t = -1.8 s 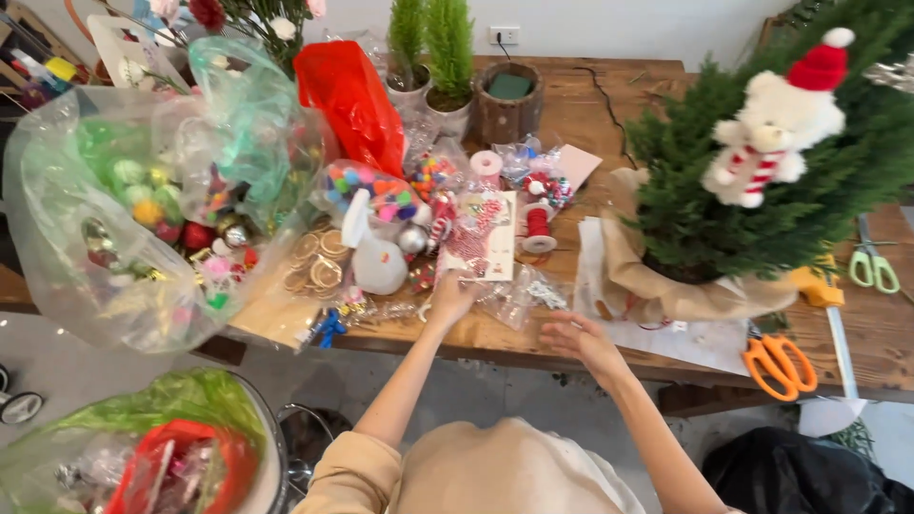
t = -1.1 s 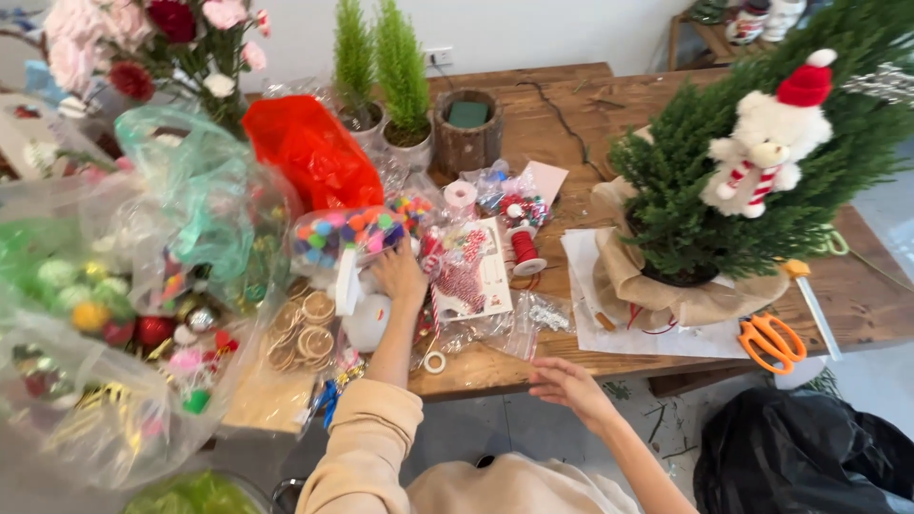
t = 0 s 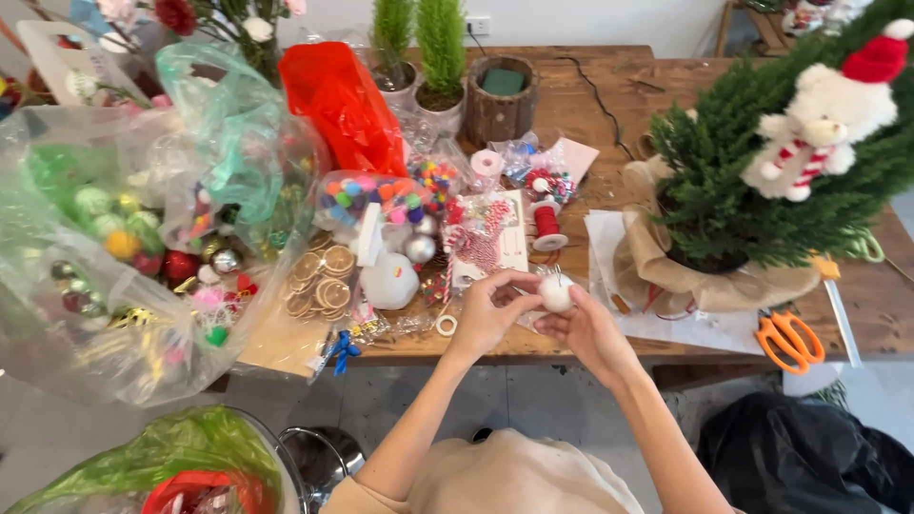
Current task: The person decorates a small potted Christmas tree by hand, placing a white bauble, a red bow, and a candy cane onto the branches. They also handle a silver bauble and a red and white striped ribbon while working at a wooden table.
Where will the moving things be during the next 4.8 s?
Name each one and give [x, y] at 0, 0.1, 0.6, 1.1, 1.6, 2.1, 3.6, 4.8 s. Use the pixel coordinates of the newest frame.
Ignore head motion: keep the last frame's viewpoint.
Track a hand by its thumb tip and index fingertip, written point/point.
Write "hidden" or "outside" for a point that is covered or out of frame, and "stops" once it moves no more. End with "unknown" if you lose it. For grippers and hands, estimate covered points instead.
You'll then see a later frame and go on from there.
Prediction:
white bauble: [556, 293] [567, 295] [636, 305] [789, 295] [905, 261] outside outside [909, 217]
left hand: [546, 299]/[540, 276] [561, 302]/[552, 279] [624, 289]/[622, 283] [768, 270]/[769, 269] [869, 244]/[871, 247] [830, 278]/[830, 278] [812, 294]/[813, 295] [815, 299]/[814, 299]
right hand: [576, 286]/[545, 285] [586, 290]/[553, 288] [628, 327]/[653, 271] [771, 316]/[782, 269] [901, 275]/[886, 240] outside outside [906, 212]/outside

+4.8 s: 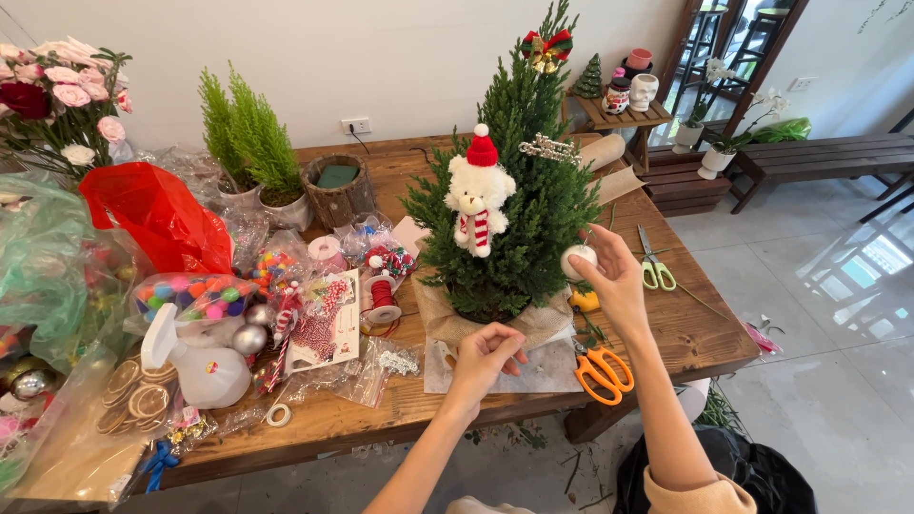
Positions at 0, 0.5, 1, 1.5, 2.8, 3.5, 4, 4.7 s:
white bauble: [578, 261] [630, 218] [578, 228] [580, 222] [587, 224] [510, 329] [353, 417] [302, 254]
left hand: [524, 340]/[527, 340] [519, 340]/[522, 341] [517, 341]/[521, 342] [516, 345]/[519, 346] [389, 319]/[393, 318] [378, 337]/[384, 331] [336, 427]/[340, 399] [291, 268]/[268, 242]
right hand: [567, 259]/[588, 222] [643, 210]/[655, 207] [572, 219]/[592, 214] [579, 212]/[591, 198] [584, 215]/[596, 203] [508, 328]/[515, 317] [334, 417]/[333, 413] [351, 429]/[349, 429]

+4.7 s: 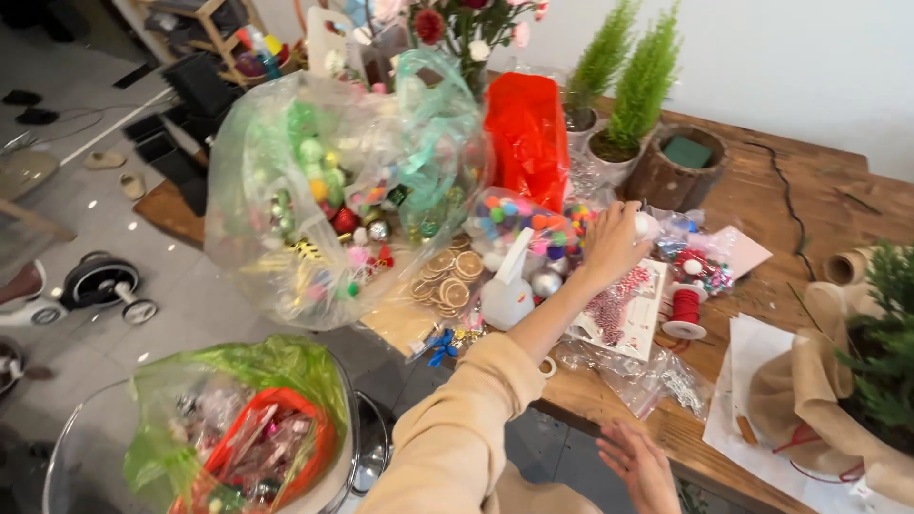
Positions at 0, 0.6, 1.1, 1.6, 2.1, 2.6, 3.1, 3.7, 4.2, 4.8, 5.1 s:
white bauble: [644, 226] [622, 234] [622, 234] [622, 234] hidden hidden hidden hidden hidden hidden hidden
green plastic bag of ornaments: [307, 164] [307, 164] [307, 164] [307, 164] [307, 164] [293, 165] [318, 169] [295, 177] [281, 161] [313, 195] [314, 189]
left hand: [652, 242]/[639, 204] [434, 276]/[433, 265] [405, 333]/[419, 325] [416, 302]/[416, 295] [363, 230]/[352, 214] [273, 201]/[254, 206] [346, 208]/[346, 208] [284, 232]/[287, 231] [283, 178]/[274, 155] [377, 253]/[383, 241] [342, 217]/[348, 211]
right hand: [626, 427]/[613, 420] [612, 420]/[604, 417] [594, 389]/[585, 380] [556, 384]/[546, 367] [403, 290]/[397, 290] [354, 235]/[347, 235] [364, 226]/[358, 226] [371, 230]/[366, 221] [359, 218]/[352, 202] [323, 191]/[325, 181] [348, 216]/[350, 213]

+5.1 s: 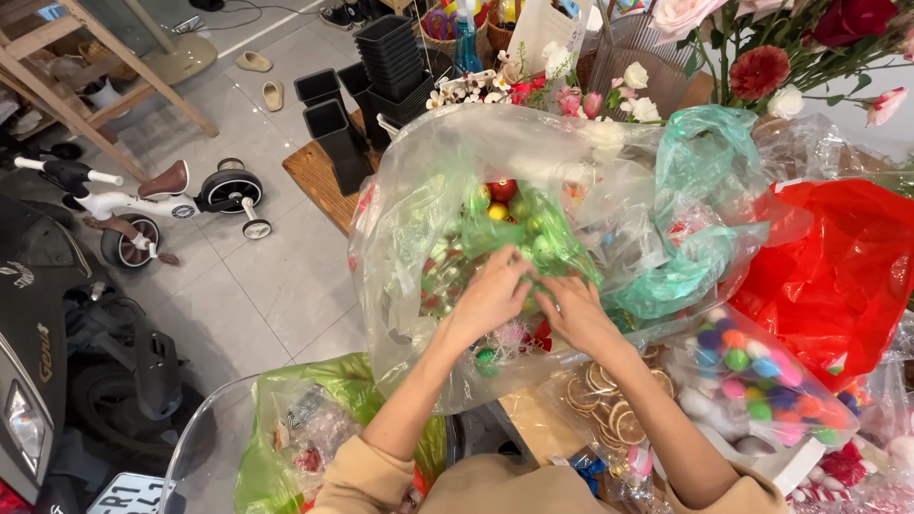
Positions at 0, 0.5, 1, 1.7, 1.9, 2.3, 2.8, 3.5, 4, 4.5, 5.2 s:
green plastic bag of ornaments: [500, 243] [499, 259] [502, 261] [508, 263] [508, 257] [497, 258] [481, 270] stops
red and white candy cane: hidden hidden hidden hidden hidden [467, 247] [467, 247] [473, 241] [496, 224] [602, 281] [602, 280]
left hand: [524, 290]/[532, 282] [446, 297]/[446, 295] [458, 303]/[439, 228] [504, 271]/[518, 233] [495, 254]/[509, 230] [438, 237]/[440, 221] [448, 259]/[459, 228] [450, 251]/[446, 249] [446, 236]/[459, 244] [511, 287]/[516, 286] [450, 281]/[449, 273]
right hand: [535, 295]/[531, 282] [529, 298]/[533, 295] [545, 313]/[588, 252] [548, 315]/[588, 244] [549, 320]/[587, 248] [546, 336]/[560, 267] [505, 368]/[500, 348] [507, 388]/[499, 363] [506, 364]/[499, 344] [582, 298]/[559, 297] [588, 298]/[569, 293]

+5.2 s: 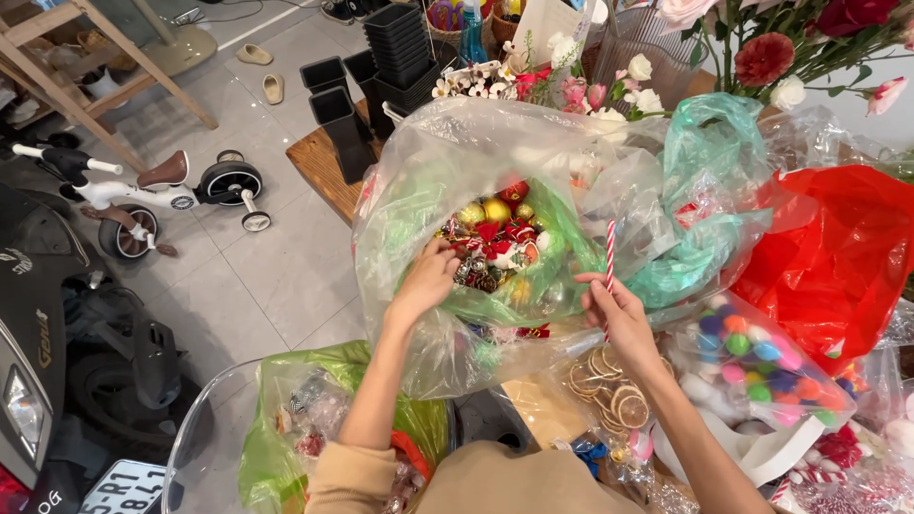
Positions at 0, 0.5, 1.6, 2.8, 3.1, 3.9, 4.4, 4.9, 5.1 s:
green plastic bag of ornaments: [500, 250] [500, 250] [500, 250] [500, 250] [500, 250] [500, 250] [500, 250] [472, 207] [456, 197]
red and white candy cane: [610, 264] [595, 274] [592, 273] [605, 279] [597, 276] [602, 268] [679, 290] [642, 289] [646, 292]
red velvet bow: hidden [572, 305] [577, 293] [588, 299] [581, 296] [584, 285] [646, 294] [615, 301] [617, 303]
red velvet bow: hidden hidden [469, 241] [474, 236] [457, 209] [562, 269] [621, 307] [594, 317] [598, 319]
left hand: [458, 266]/[456, 259] [560, 315]/[578, 305] [450, 229]/[452, 225] [474, 253]/[479, 245] [457, 225]/[462, 239] [554, 282]/[553, 272] [604, 346]/[598, 322] [508, 250]/[486, 184] [486, 211]/[465, 181]
right hand: [596, 282]/[577, 277] [571, 294]/[558, 288] [562, 302]/[561, 297] [581, 303]/[576, 303] [573, 302]/[570, 300] [568, 292]/[571, 295] [634, 291]/[641, 309] [602, 300]/[604, 309] [605, 304]/[605, 310]

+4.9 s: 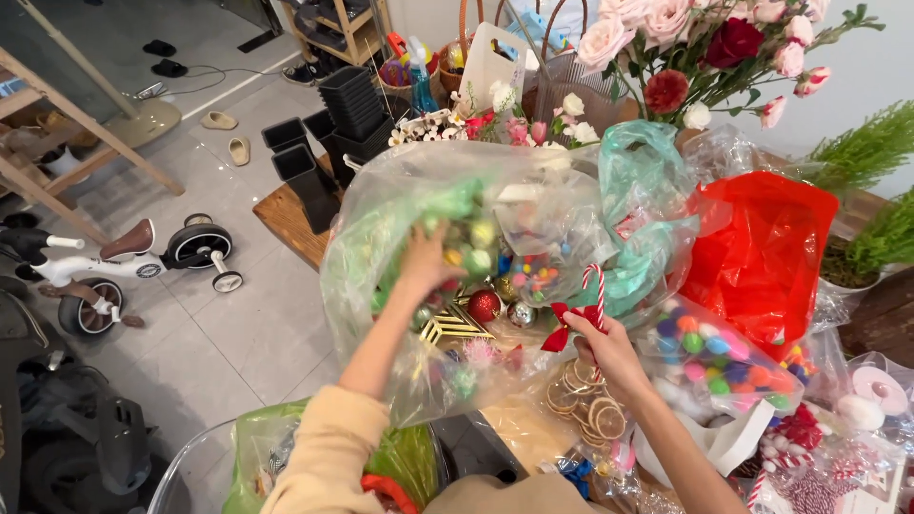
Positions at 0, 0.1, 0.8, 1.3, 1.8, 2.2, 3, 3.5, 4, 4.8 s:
green plastic bag of ornaments: [436, 243] [420, 235] [430, 245] [454, 265] stops
red and white candy cane: [600, 303] [605, 305] [687, 325] [813, 416] outside outside outside outside outside outside
red velvet bow: [577, 317] [580, 319] [651, 335] [768, 415] outside outside outside outside outside outside
red velvet bow: [560, 334] [564, 336] [623, 352] [737, 434] outside outside outside outside outside outside
left hand: [475, 280]/[448, 220] [450, 245]/[429, 220] [453, 258]/[433, 251] [783, 459]/[771, 445] outside outside outside outside outside outside
right hand: [566, 317]/[568, 325] [569, 320]/[570, 327] [636, 336]/[635, 340] [764, 419]/[749, 419] outside outside outside outside outside outside

